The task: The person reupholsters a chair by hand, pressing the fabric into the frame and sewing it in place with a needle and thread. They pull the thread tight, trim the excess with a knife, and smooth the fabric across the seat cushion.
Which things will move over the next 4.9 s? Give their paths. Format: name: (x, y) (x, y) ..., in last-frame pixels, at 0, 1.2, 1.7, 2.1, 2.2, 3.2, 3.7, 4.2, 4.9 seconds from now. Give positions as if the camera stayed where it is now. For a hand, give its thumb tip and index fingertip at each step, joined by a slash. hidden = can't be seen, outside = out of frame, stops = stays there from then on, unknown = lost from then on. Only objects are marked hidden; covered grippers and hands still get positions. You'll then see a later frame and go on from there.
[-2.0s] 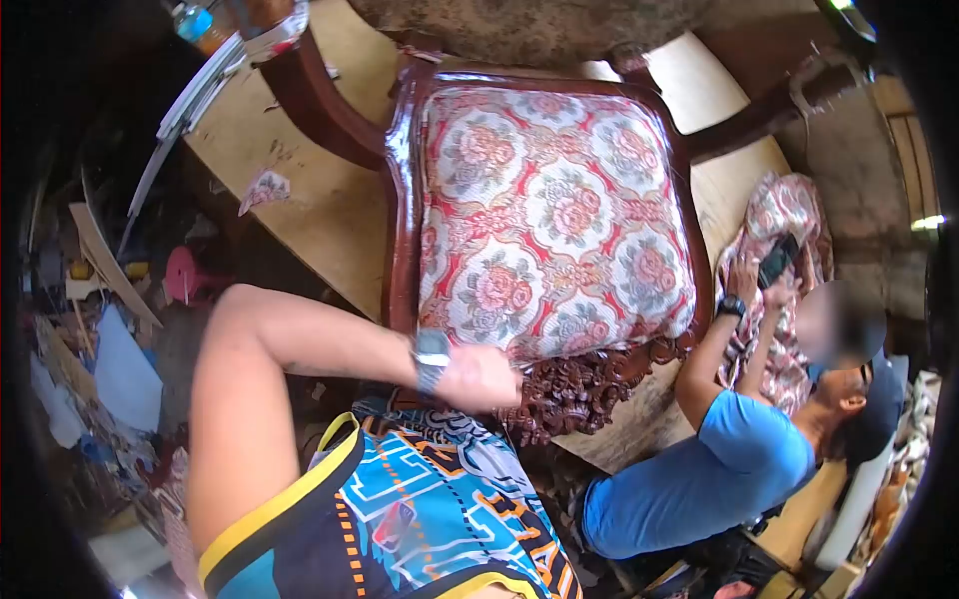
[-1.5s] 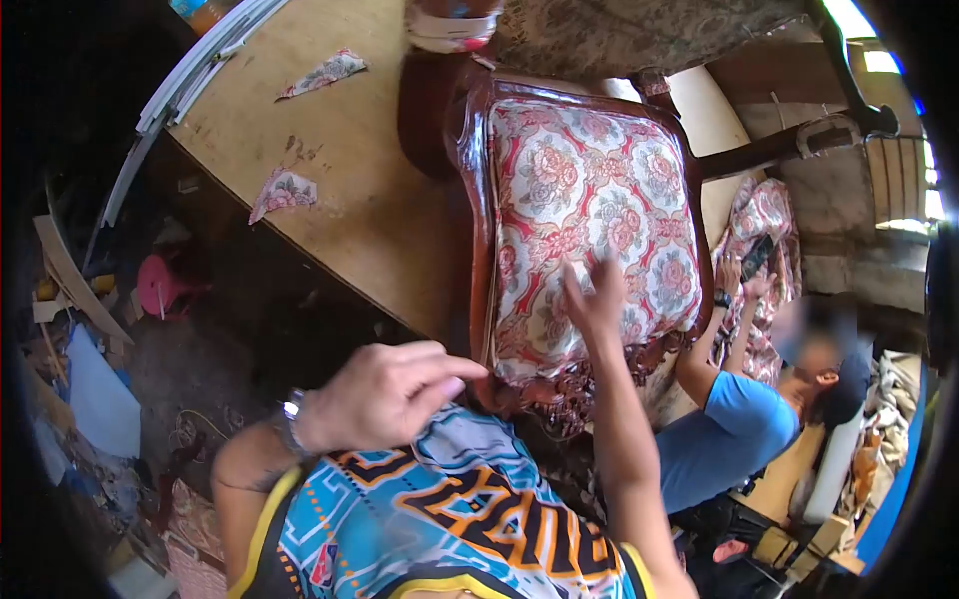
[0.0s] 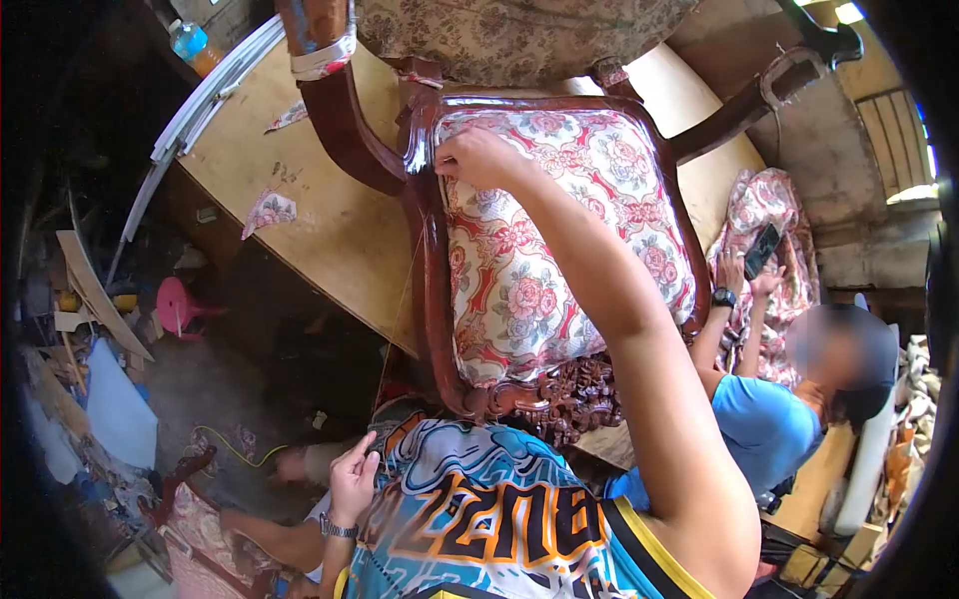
needle with tan thread: (411, 270) (505, 227) (435, 227) (453, 165) (443, 176) (443, 177) (443, 173) stops
left hand: (375, 456)/(371, 435) (396, 239)/(401, 248) (401, 261)/(395, 281) (421, 188)/(414, 175) (422, 221)/(416, 213) (441, 285)/(438, 230) (451, 254)/(443, 207) (455, 231)/(442, 192) (460, 220)/(443, 200)
right hand: (445, 169)/(437, 160) (585, 239)/(580, 245) (587, 236)/(588, 245) (577, 236)/(571, 236) (569, 226)/(561, 226) (456, 158)/(455, 154) stops

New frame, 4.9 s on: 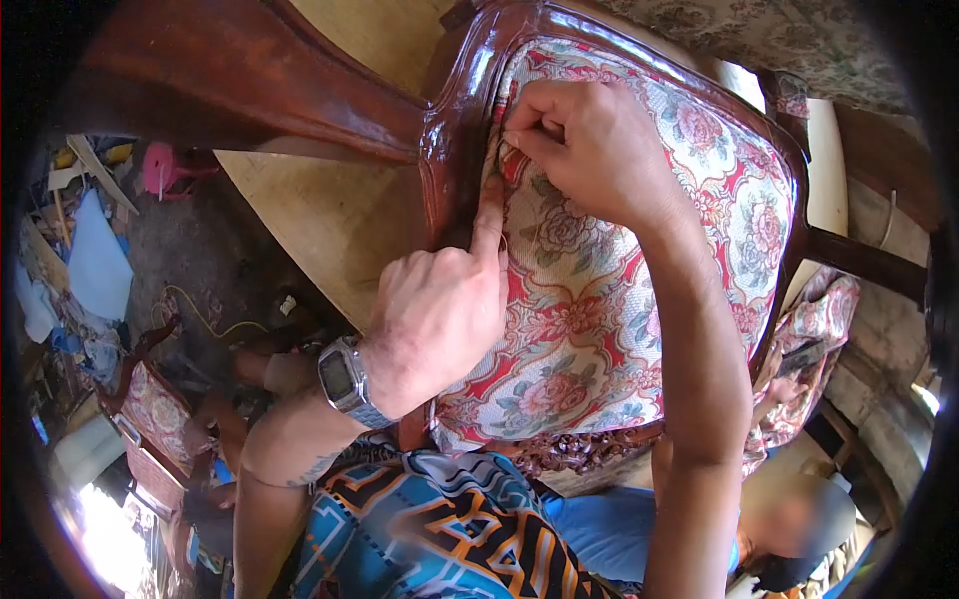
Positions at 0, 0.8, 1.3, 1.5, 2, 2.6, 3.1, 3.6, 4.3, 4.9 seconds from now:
needle with tan thread: (502, 142) (495, 160) (426, 256) (290, 353) (196, 226) (169, 184) (117, 311) outside (573, 553) (445, 331)
left hand: (497, 263)/(481, 203) (480, 334)/(475, 244) unknown
right hand: (523, 138)/(530, 129) (519, 157)/(513, 135) (498, 132)/(509, 117) (489, 135)/(507, 124) (814, 69)/outside (503, 207)/(517, 186) (563, 258)/(518, 269) outside unknown

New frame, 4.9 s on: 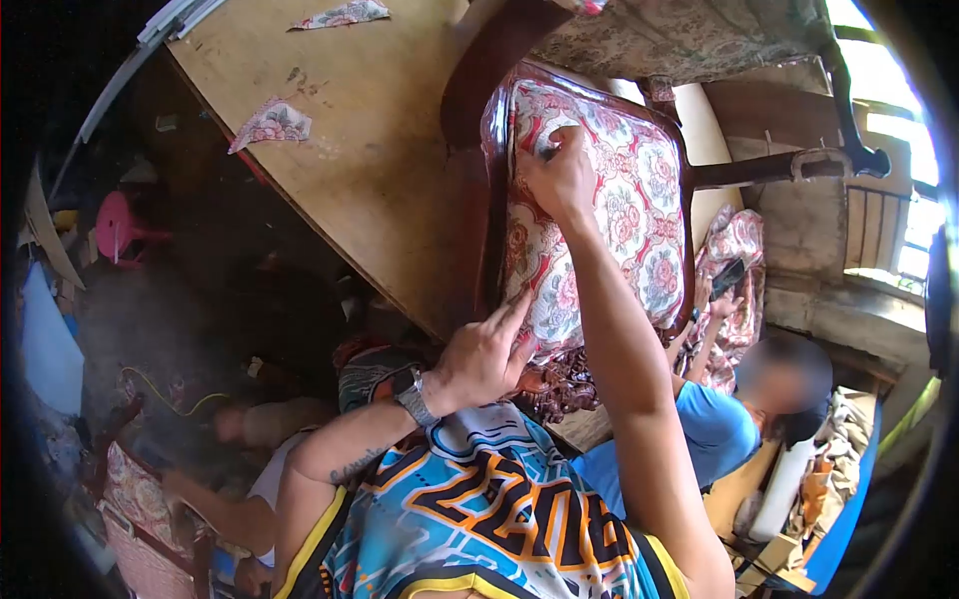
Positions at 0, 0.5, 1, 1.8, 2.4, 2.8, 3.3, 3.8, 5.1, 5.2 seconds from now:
needle with tan thread: (512, 232) (516, 197) (542, 159) (546, 237) (534, 375) hidden hidden hidden (701, 286) (697, 294)
left hand: (532, 340)/(528, 287) (513, 354)/(518, 313) (520, 354)/(532, 308) (534, 352)/(540, 304) (534, 353)/(543, 306) (531, 350)/(544, 310) (532, 347)/(547, 306) (531, 345)/(547, 304) (537, 354)/(544, 306) (534, 355)/(539, 306)
right hand: (523, 155)/(559, 139) (529, 130)/(561, 119) (560, 91)/(581, 95) (549, 154)/(578, 144) (610, 155)/(621, 153) (544, 147)/(579, 114) (528, 159)/(555, 121) (528, 201)/(520, 162) (702, 279)/(700, 271) (698, 288)/(695, 280)

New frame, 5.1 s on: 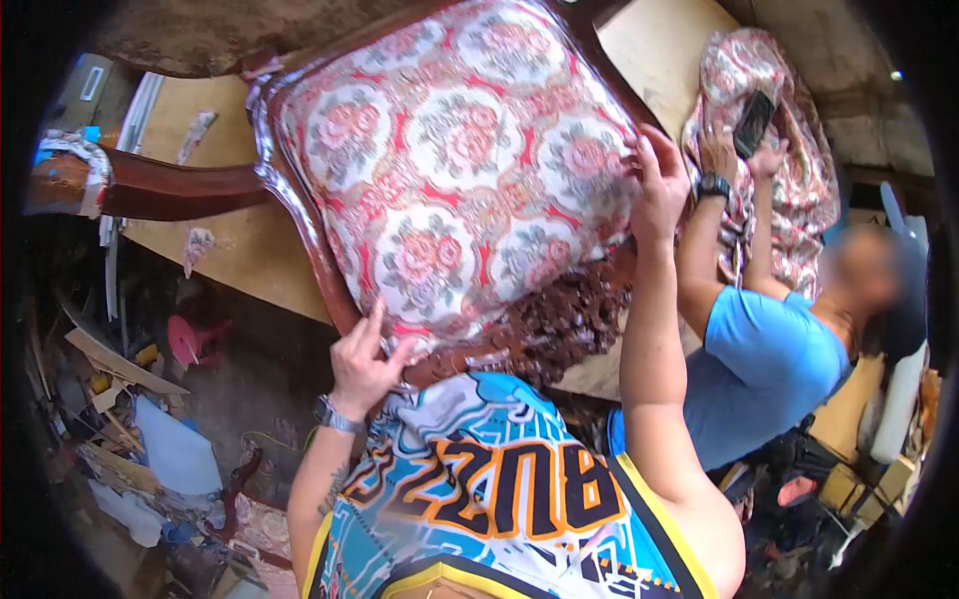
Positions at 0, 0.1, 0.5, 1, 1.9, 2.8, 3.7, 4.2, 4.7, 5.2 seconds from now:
needle with tan thread: (626, 157) (628, 172) (655, 297) (525, 344) (466, 79) (288, 139) (292, 152) (293, 153) (303, 156) (297, 160)
left hand: (411, 342)/(380, 295) (411, 343)/(382, 295) (406, 338)/(383, 291) (407, 338)/(382, 291) (411, 345)/(382, 294) (417, 306)/(392, 237) (422, 294)/(403, 231) (408, 285)/(406, 232) (429, 300)/(405, 229) (426, 300)/(404, 230)
right hand: (641, 144)/(638, 132) (634, 160)/(631, 151) (675, 271)/(678, 263) (549, 336)/(550, 327) (485, 73)/(486, 64) (297, 131)/(305, 124) (284, 150)/(285, 143) (285, 150)/(287, 141) (295, 153)/(307, 144) (284, 165)/(298, 152)

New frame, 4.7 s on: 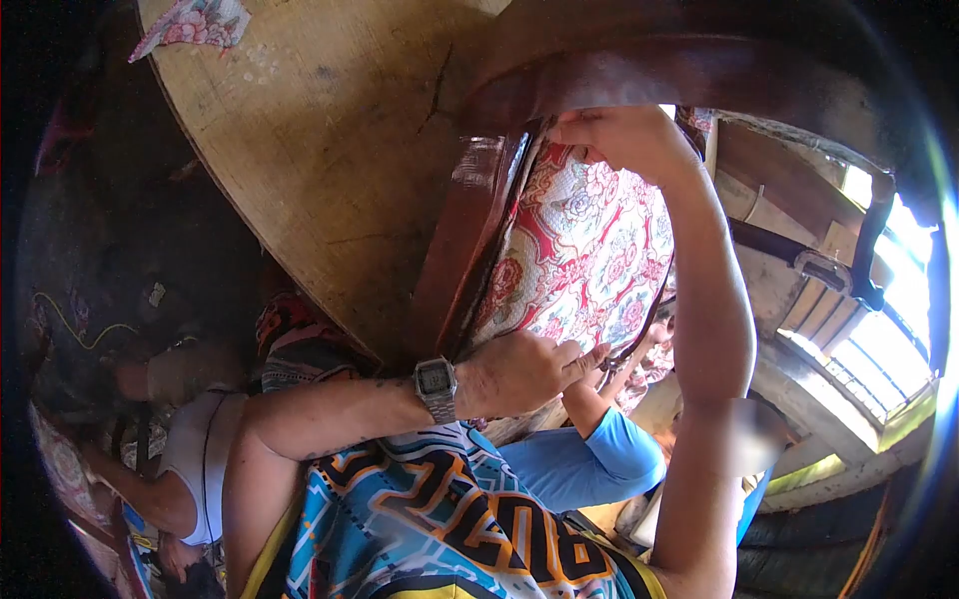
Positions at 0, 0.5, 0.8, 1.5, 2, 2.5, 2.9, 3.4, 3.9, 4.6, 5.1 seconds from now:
needle with tan thread: (542, 138) (539, 137) (546, 126) (300, 469) (195, 125) (139, 78) (338, 41) (399, 91) (670, 503) (583, 415) (512, 341)
left hand: (559, 391)/(604, 341) (559, 391)/(605, 342) (580, 443)/(631, 373) unknown
right hand: (553, 134)/(557, 133) (547, 140)/(559, 139) (553, 137)/(559, 130) (690, 158)/(686, 104) (589, 217)/(603, 197) (645, 155)/(666, 119) (529, 183)/(534, 166) (572, 191)/(567, 177) (578, 441)/(568, 443) (435, 592)/(432, 598) (586, 337)/(608, 324)

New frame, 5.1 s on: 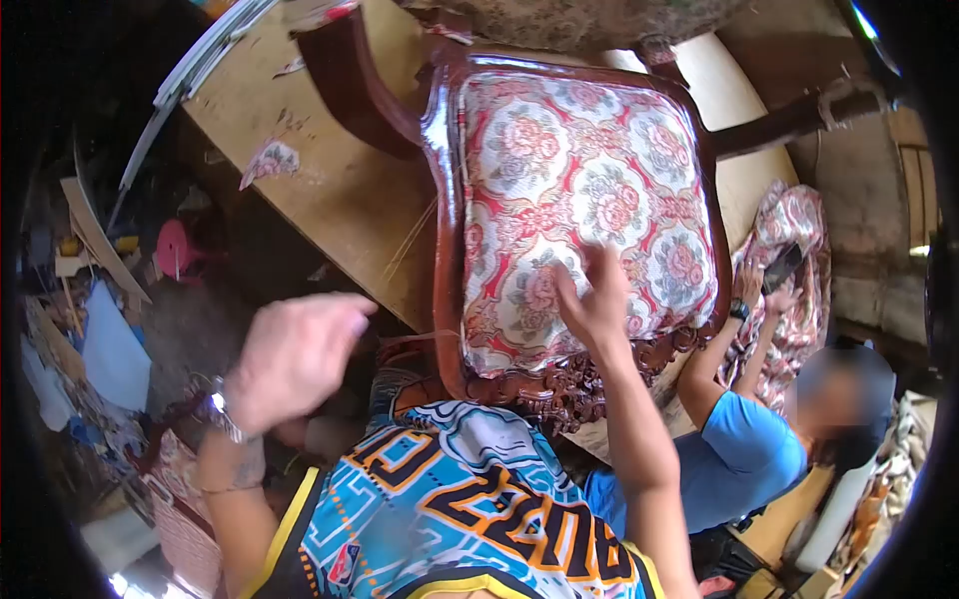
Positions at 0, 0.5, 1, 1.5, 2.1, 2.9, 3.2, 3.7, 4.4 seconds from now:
needle with tan thread: (408, 247) (452, 275) (467, 146) (463, 147) (464, 148) (462, 156) (464, 147) (456, 152) hidden
left hand: (361, 317)/(369, 274) (433, 398)/(443, 353) (442, 401)/(455, 360) (469, 398)/(474, 355) (476, 399)/(477, 352) (477, 399)/(478, 354) (475, 398)/(478, 351) (471, 407)/(482, 356) (496, 393)/(495, 252)
right hand: (562, 269)/(588, 254) (474, 163)/(494, 142) (504, 115)/(503, 128) (475, 143)/(484, 139) (474, 140)/(483, 136) (472, 147)/(473, 140) (476, 141)/(476, 136) (464, 150)/(467, 142) (458, 141)/(459, 134)

